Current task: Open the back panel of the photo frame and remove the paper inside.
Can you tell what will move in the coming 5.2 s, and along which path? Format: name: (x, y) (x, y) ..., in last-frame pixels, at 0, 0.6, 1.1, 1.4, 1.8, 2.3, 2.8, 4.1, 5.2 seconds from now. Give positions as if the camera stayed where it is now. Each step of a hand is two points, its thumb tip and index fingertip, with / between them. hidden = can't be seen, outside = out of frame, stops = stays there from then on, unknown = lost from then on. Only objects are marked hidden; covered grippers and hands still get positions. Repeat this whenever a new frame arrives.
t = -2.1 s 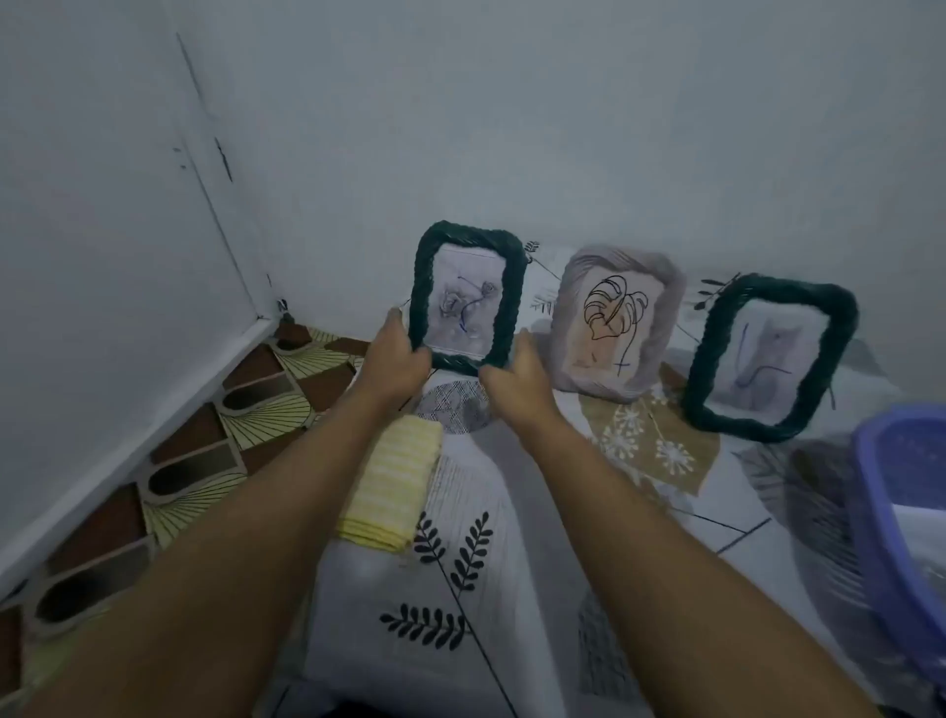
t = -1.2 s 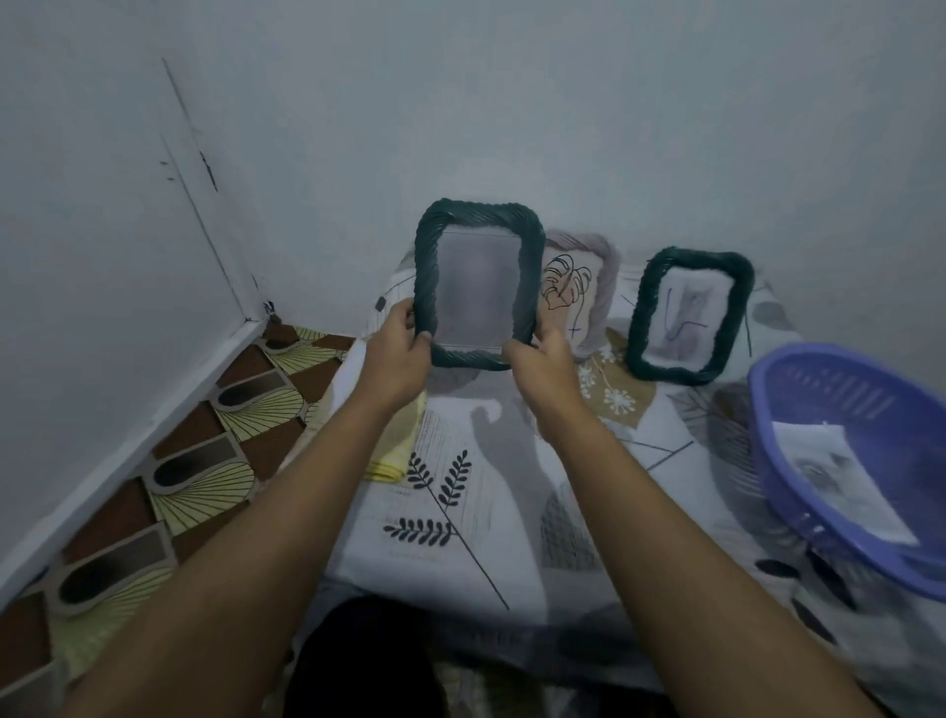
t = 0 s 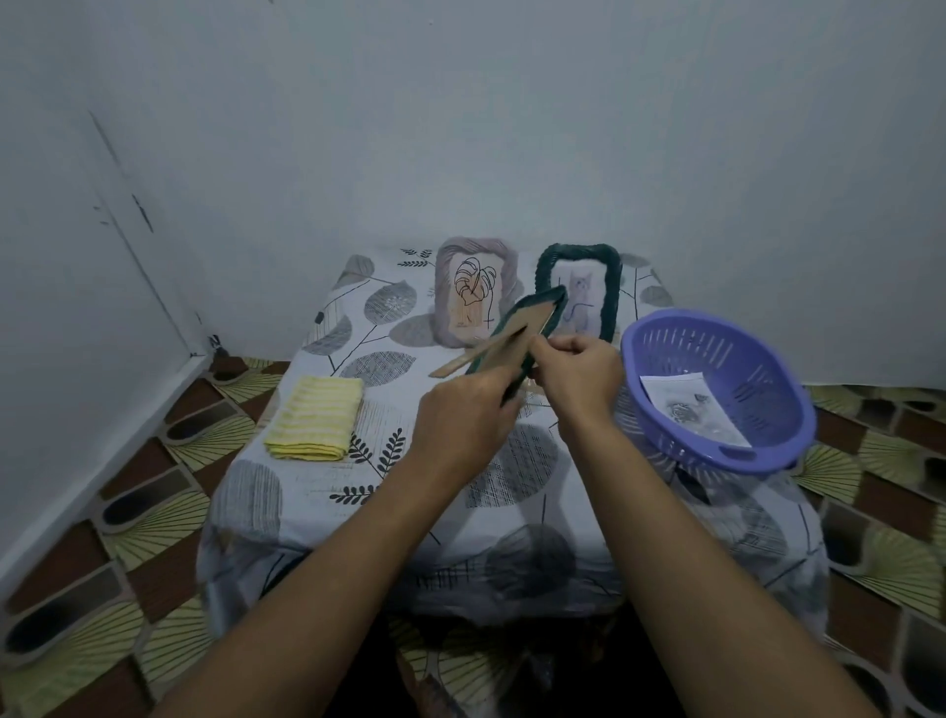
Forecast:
dark green photo frame: (517, 340) (518, 379) (509, 380) (511, 389) (504, 443) stops
brown cardboard back panel: (513, 339) (518, 377) (509, 379) (511, 388) (504, 440) stops
left hand: (523, 389)/(522, 363) (455, 356)/(461, 393) (495, 362)/(485, 360) (500, 393)/(467, 368) (492, 445)/(466, 430) (491, 451)/(462, 433) (488, 455)/(445, 421) (479, 388)/(474, 392) (487, 448)/(451, 404)
right hand: (530, 339)/(529, 359) (573, 361)/(568, 367) (526, 375)/(540, 367) (522, 407)/(548, 382) (503, 456)/(533, 442) (513, 452)/(555, 430) (505, 438)/(517, 400) (505, 438)/(513, 405) (507, 439)/(511, 409)

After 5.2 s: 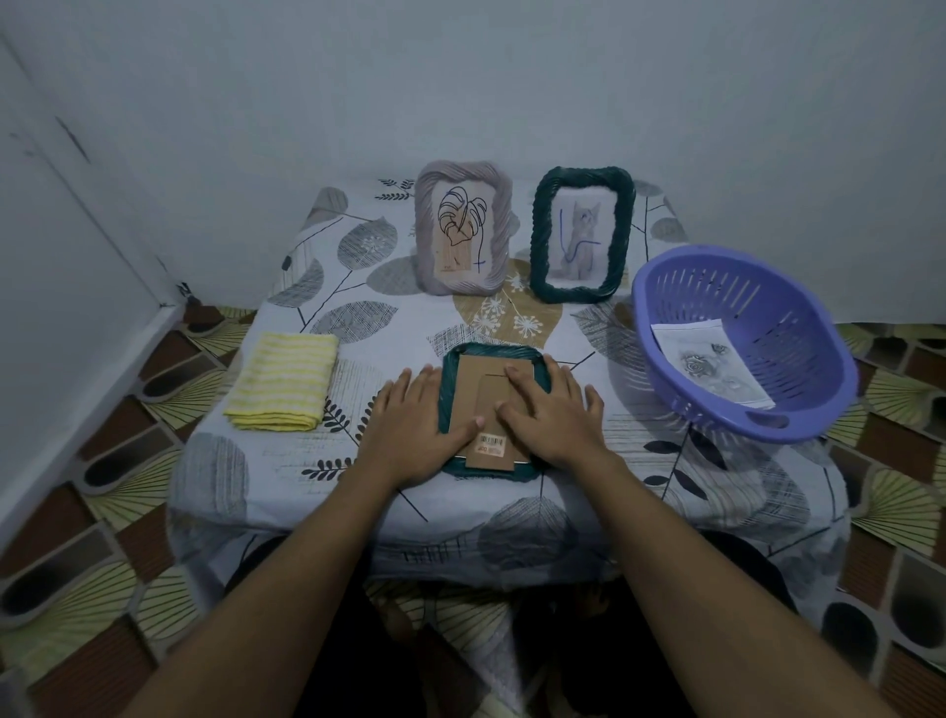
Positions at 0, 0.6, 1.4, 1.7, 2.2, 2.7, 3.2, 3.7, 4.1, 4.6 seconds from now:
left hand: (479, 414)/(438, 363) (481, 414)/(438, 363) (480, 415)/(438, 363) (481, 416)/(437, 364) (455, 424)/(453, 414) (462, 477)/(455, 455) (458, 423)/(458, 416) (476, 404)/(439, 367) stops
right hand: (501, 402)/(506, 366) (532, 346)/(537, 348) (544, 370)/(539, 344) (509, 410)/(506, 373) (506, 411)/(504, 377) (507, 411)/(504, 377) (506, 411)/(504, 377) (506, 410)/(505, 376) (532, 420)/(550, 369) (530, 452)/(554, 424)

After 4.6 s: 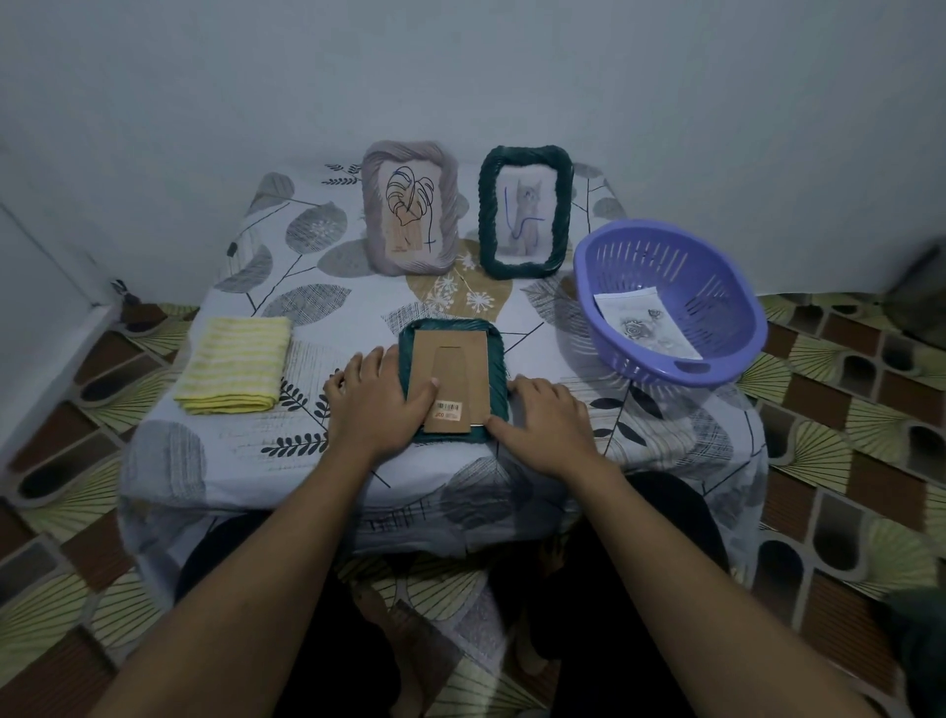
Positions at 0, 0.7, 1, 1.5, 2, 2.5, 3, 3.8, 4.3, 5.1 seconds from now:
dark green photo frame: (452, 380) (452, 381) (452, 381) (456, 380) (470, 377) stops
brown cardboard back panel: (451, 379) (451, 379) (451, 379) (454, 378) (469, 374) (467, 365) (455, 346) (356, 388) (356, 387) (346, 389)
left hand: (431, 375)/(394, 345) (431, 373)/(393, 344) (433, 374)/(392, 343) (440, 375)/(409, 348) (447, 368)/(427, 356) (444, 362)/(430, 358) (430, 340)/(416, 336) (346, 392)/(315, 377) (390, 369)/(383, 362) (474, 378)/(433, 357)
right hand: (486, 414)/(507, 389) (502, 400)/(506, 386) (492, 407)/(509, 374) (489, 390)/(489, 364) (508, 374)/(501, 362) (491, 363)/(494, 345) (489, 348)/(488, 333) (365, 400)/(377, 373) (444, 387)/(424, 358) (498, 377)/(504, 347)

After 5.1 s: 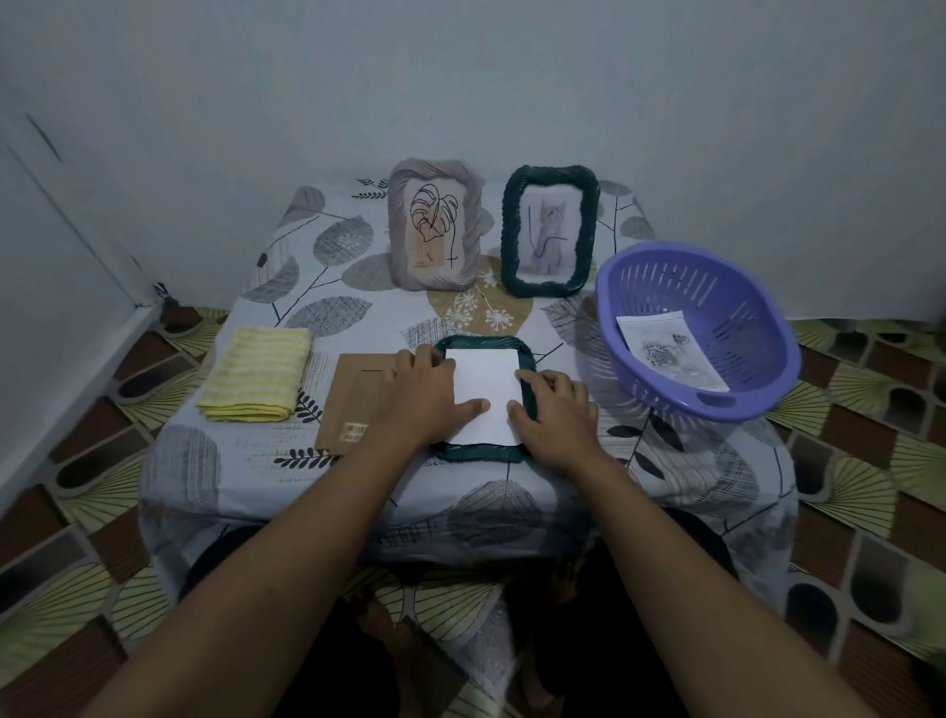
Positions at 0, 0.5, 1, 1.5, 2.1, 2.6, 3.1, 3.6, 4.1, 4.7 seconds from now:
paper with gray picture and blue scribble: (485, 395) (485, 395) (484, 395) (490, 387) (568, 373) (627, 381) (621, 393) stops
white paper with gray sketch: (668, 352) (668, 352) (668, 352) (668, 352) (668, 352) (668, 352) (668, 352) (662, 342) (659, 341) (657, 298)
left hand: (488, 398)/(448, 374) (487, 399)/(453, 361) (489, 401)/(453, 353) (466, 343)/(469, 323) (525, 338)/(537, 326) (573, 356)/(591, 338) (573, 343)/(563, 301) (608, 330)/(592, 317) (611, 332)/(596, 319) (606, 324)/(593, 320)
right hand: (512, 398)/(521, 367) (512, 399)/(521, 368) (513, 399)/(521, 368) (516, 396)/(524, 361) (628, 373)/(631, 339) (631, 347)/(629, 342) (637, 342)/(627, 347) (654, 366)/(660, 356) (663, 367)/(673, 363) (654, 330)/(659, 338)

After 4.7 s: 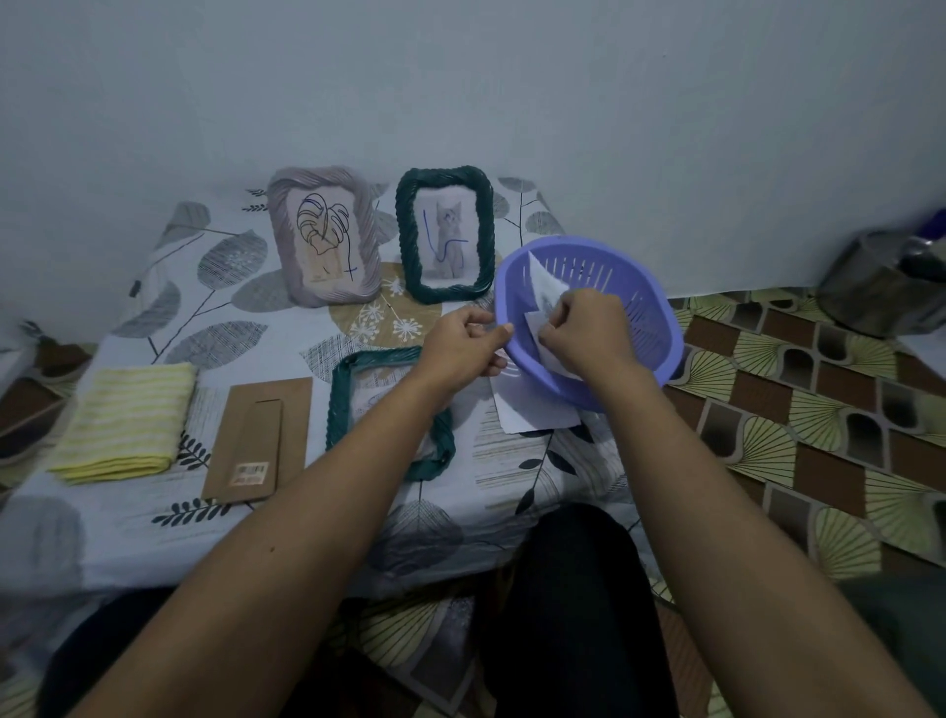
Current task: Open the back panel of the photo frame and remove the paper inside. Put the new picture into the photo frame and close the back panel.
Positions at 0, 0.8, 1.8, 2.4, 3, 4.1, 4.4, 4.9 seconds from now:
brown cardboard back panel: (259, 440) (259, 440) (259, 440) (259, 440) (269, 436) (340, 360) (390, 385) (396, 401)
white paper with gray sketch: (550, 296) (365, 361) (369, 417) (365, 416) (342, 437) (342, 437) (342, 437) hidden
left hand: (505, 326)/(494, 323) (356, 369)/(358, 357) (355, 397)/(354, 375) (351, 395)/(351, 375) (250, 427)/(226, 424) (289, 358)/(281, 362) (358, 381)/(344, 386) (364, 394)/(349, 393)
right hand: (553, 327)/(559, 335) (391, 372)/(408, 349) (415, 407)/(416, 384) (415, 406)/(415, 383) (289, 421)/(278, 411) (377, 370)/(372, 354) (423, 392)/(427, 376) (431, 411)/(437, 394)

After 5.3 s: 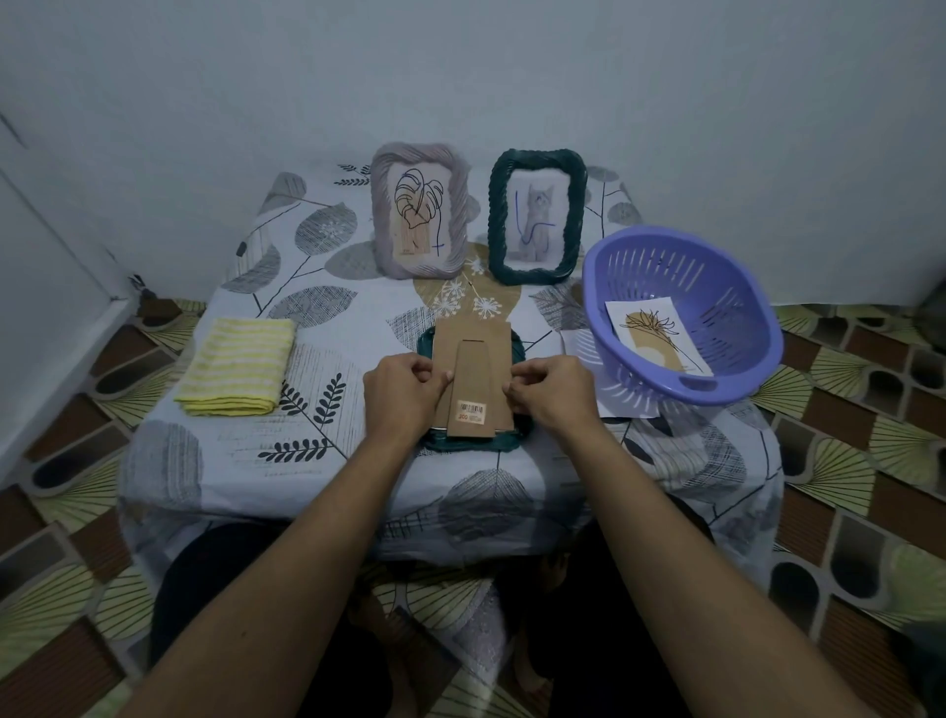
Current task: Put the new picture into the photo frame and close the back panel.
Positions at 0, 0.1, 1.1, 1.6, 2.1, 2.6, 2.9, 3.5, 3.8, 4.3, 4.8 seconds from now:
left hand: (450, 366)/(432, 363) (449, 366)/(433, 364) (444, 377)/(426, 378) (429, 364)/(429, 357) (445, 376)/(430, 368) (448, 383)/(429, 368) (439, 369)/(426, 352) (431, 332)/(431, 331) (428, 334)/(433, 334) (422, 331)/(434, 335) (444, 390)/(412, 349)
right hand: (507, 387)/(513, 372) (507, 385)/(512, 373) (500, 387)/(506, 374) (507, 377)/(505, 358) (506, 383)/(507, 354) (460, 380)/(462, 347) (459, 383)/(463, 349) (459, 383)/(462, 349) (460, 384)/(463, 350) (459, 384)/(463, 348) (478, 372)/(463, 347)

